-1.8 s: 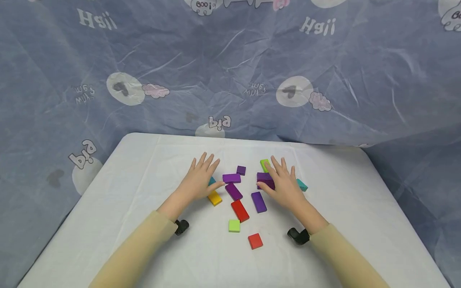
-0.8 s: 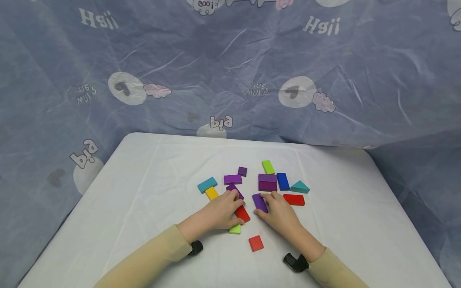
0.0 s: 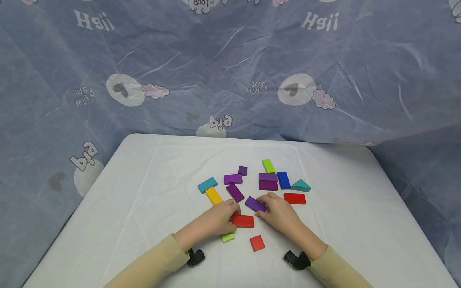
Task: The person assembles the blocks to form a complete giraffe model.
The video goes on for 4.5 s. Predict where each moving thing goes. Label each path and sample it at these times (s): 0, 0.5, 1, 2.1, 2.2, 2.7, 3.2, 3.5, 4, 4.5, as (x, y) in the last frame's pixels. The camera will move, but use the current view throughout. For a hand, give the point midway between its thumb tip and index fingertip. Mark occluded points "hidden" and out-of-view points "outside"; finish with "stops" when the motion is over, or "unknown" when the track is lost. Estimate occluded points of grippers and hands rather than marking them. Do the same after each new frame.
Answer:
violet rectangular block: (255, 205) (245, 207) (241, 208) stops
dark purple rectangular block: (235, 193) (235, 193) (235, 193) (235, 193) (234, 191) (240, 191) (256, 199) (261, 213) (259, 218) (259, 219)
right hand: (261, 208) (252, 208) (248, 212) (244, 195) (242, 193) (247, 194) (264, 202) (268, 215) (265, 221) (265, 221)

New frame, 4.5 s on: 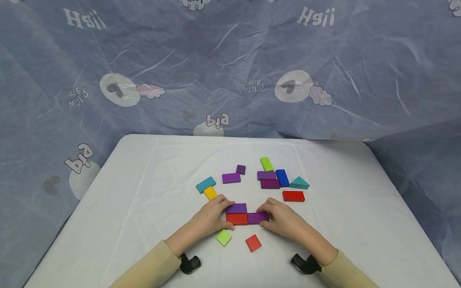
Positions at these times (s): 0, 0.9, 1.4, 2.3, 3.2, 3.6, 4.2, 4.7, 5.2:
dark purple rectangular block: (270, 184) (262, 192) (257, 205) stops
bright purple rectangular block: (231, 178) (231, 178) (231, 178) (231, 178) (231, 177) (233, 178) (211, 217) (209, 228) (219, 236)
left hand: (241, 216) (241, 216) (241, 216) (241, 215) (234, 180) (238, 179) (217, 219) (214, 229) (226, 239)
right hand: (264, 220) (273, 195) (269, 206) (262, 216) stops

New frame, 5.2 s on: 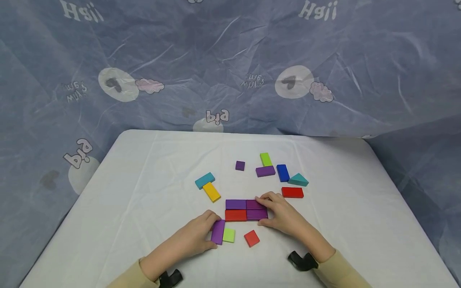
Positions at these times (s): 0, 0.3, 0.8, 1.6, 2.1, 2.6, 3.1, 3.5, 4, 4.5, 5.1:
bright purple rectangular block: (218, 232) (217, 236) (227, 233) stops
lime green square block: (229, 235) (229, 235) (229, 235) (229, 235) (241, 240) (224, 251) stops
left hand: (224, 235) (225, 240) (233, 235) (237, 235) (251, 238) (234, 252) (235, 258) (233, 256) (232, 226) (239, 217) (239, 218)

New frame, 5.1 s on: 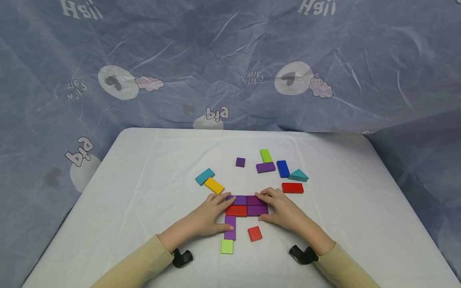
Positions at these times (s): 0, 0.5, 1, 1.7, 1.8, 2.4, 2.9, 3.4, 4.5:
purple rectangular block: (266, 167) (266, 167) (266, 167) (263, 167) (264, 169) (278, 217) (277, 233) (269, 230) (267, 228)
right hand: (262, 207) (262, 207) (272, 169) (270, 168) (271, 169) (282, 218) (282, 238) (275, 232) (258, 239)

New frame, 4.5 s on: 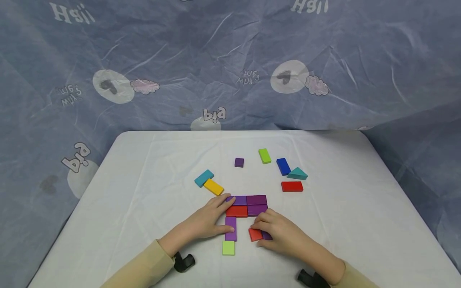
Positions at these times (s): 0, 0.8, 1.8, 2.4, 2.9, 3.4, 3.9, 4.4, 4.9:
red square block: (255, 234) (274, 251) (270, 246) stops
red rectangular block: (292, 186) (292, 186) (292, 186) (292, 186) (292, 186) (292, 187) (284, 188) (274, 192) (272, 194)
right hand: (258, 238) (275, 255) (273, 218) (267, 205) (267, 205) (292, 187) (287, 188) (278, 194) (275, 196)

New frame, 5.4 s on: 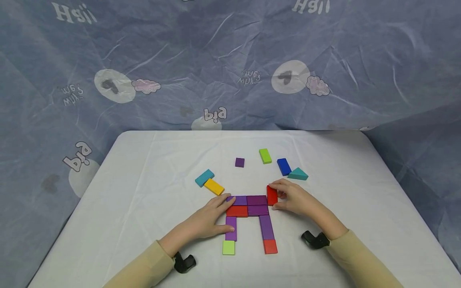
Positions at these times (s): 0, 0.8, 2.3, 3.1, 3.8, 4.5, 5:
blue rectangular block: (284, 166) (284, 167) (270, 177) stops
right hand: (275, 197) (288, 167) (275, 175) (276, 176) (272, 155) (272, 156) (274, 159)

